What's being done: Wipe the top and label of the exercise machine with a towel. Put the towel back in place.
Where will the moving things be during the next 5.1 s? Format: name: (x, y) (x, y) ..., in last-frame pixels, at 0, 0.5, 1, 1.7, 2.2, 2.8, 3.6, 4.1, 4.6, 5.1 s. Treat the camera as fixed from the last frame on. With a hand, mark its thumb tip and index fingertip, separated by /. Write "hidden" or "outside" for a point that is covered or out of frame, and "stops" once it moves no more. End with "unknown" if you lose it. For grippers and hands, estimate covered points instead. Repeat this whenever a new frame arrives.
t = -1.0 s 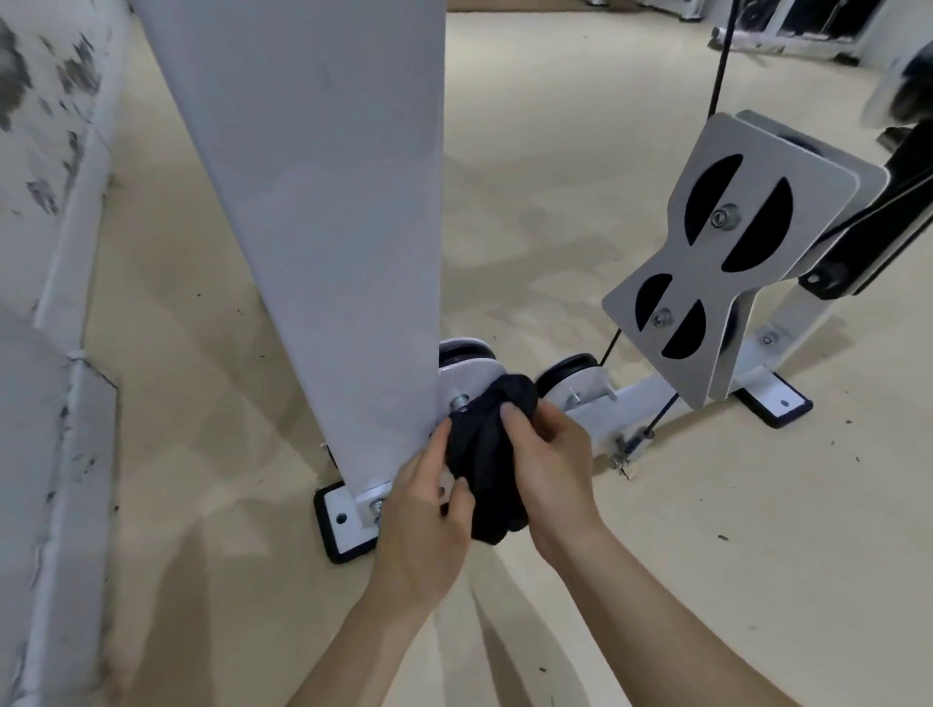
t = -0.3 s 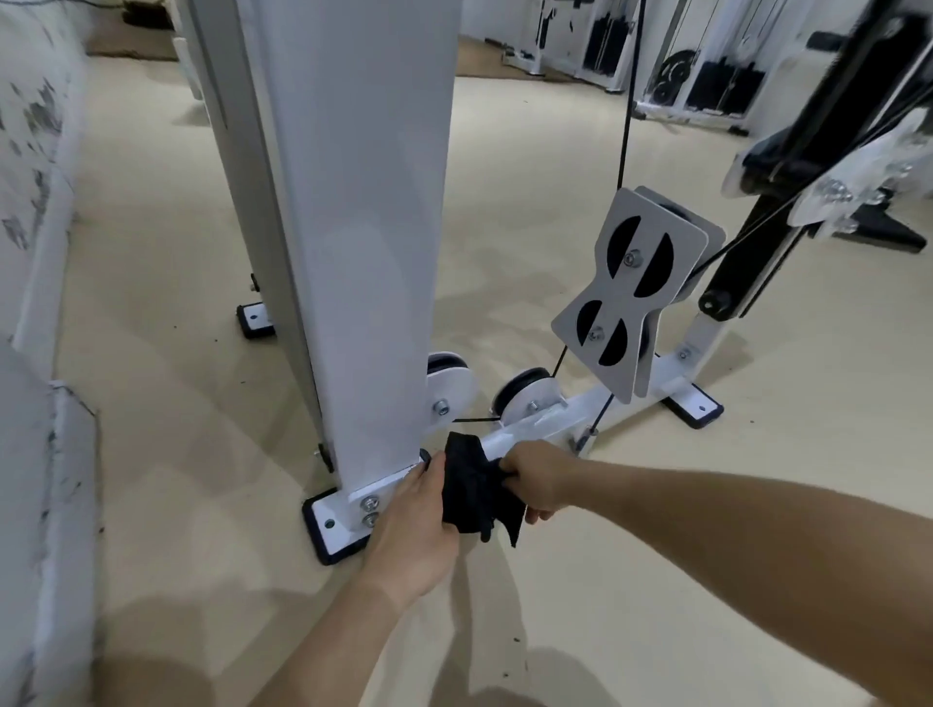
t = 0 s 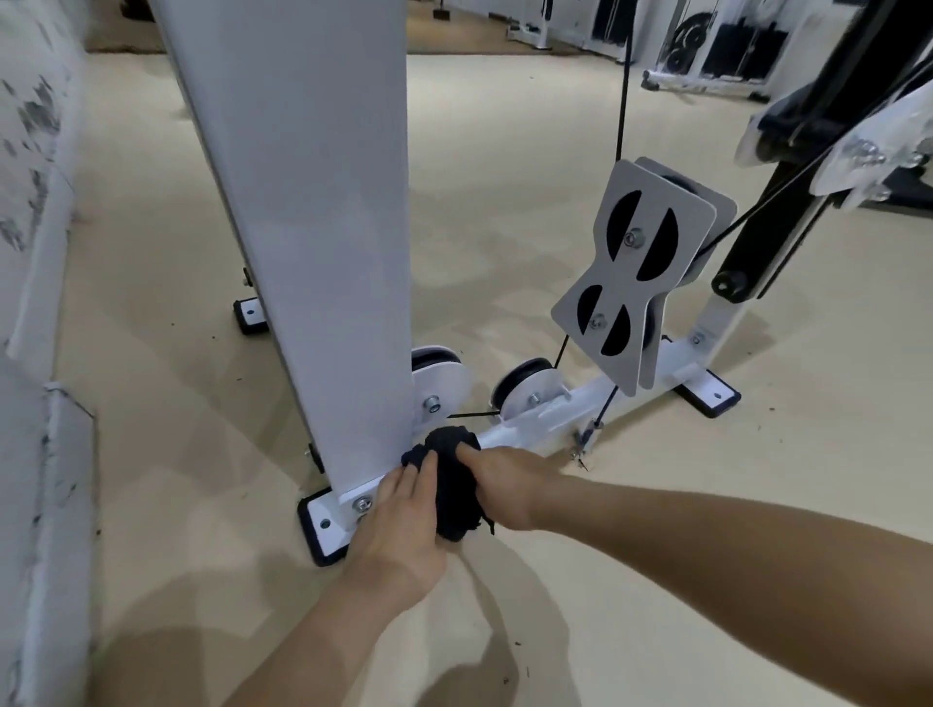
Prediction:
black towel: (450, 478) (497, 458) (511, 491) (486, 513) (505, 483) (602, 424) (676, 402) (682, 396) (678, 401) (605, 412)
left hand: (427, 521)/(429, 440) (443, 519)/(453, 447) (459, 520)/(492, 460) (450, 536)/(481, 471) (495, 522)/(508, 470) (610, 441)/(617, 401) (621, 423)/(624, 372) (624, 416)/(623, 369) (620, 431)/(622, 380) (575, 493)/(585, 497)
right hand: (485, 484)/(469, 466) (530, 450)/(523, 442) (500, 501)/(495, 483) (491, 484)/(496, 498) (512, 475)/(519, 460) (602, 429)/(600, 422) (693, 388)/(696, 366) (691, 383)/(704, 367) (690, 384)/(688, 368) (600, 444)/(585, 409)

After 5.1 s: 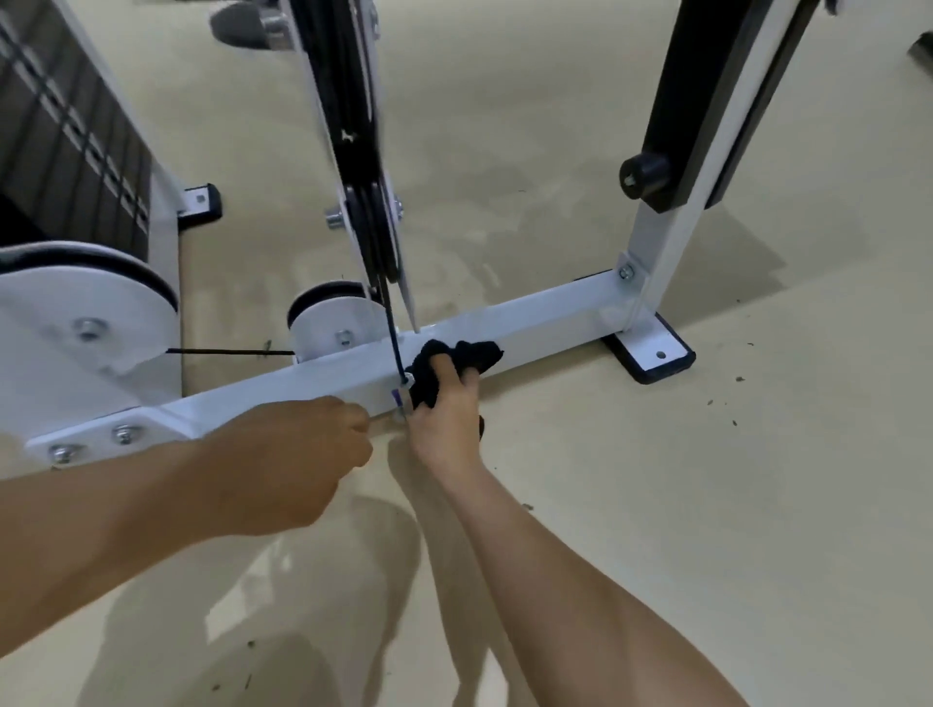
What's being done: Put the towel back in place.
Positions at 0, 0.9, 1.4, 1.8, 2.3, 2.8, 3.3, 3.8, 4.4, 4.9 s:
black towel: (449, 364) outside hidden hidden hidden hidden hidden hidden hidden hidden
left hand: (320, 473)/(346, 478) outside unknown
right hand: (430, 406)/(423, 357) outside unknown

